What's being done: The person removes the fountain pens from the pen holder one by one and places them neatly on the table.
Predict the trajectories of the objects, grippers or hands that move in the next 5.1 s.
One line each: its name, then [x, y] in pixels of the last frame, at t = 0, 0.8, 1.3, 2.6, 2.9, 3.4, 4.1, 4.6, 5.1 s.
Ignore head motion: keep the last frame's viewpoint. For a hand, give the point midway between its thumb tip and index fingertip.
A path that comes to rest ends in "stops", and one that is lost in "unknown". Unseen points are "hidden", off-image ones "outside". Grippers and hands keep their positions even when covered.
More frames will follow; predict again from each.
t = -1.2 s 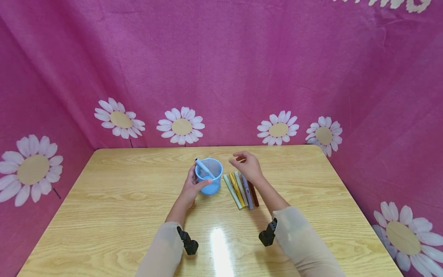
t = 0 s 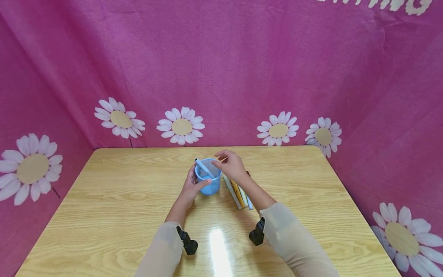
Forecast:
light blue fountain pen: [206, 169] [206, 169] [206, 169] [204, 171] [204, 170] [205, 167] [209, 164] [211, 160] [212, 156]
right hand: [217, 158] [208, 161] [205, 162] [203, 165] [203, 165] [204, 161] [209, 155] [211, 148] [216, 141]

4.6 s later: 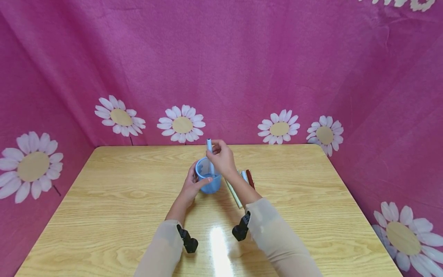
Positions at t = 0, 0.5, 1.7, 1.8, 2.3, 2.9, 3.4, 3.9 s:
light blue fountain pen: [211, 158] [213, 154] [228, 150] [230, 151] [239, 154] [246, 160] [251, 163] [256, 166]
right hand: [212, 146] [216, 140] [231, 136] [233, 137] [241, 140] [248, 146] [252, 148] [256, 152]

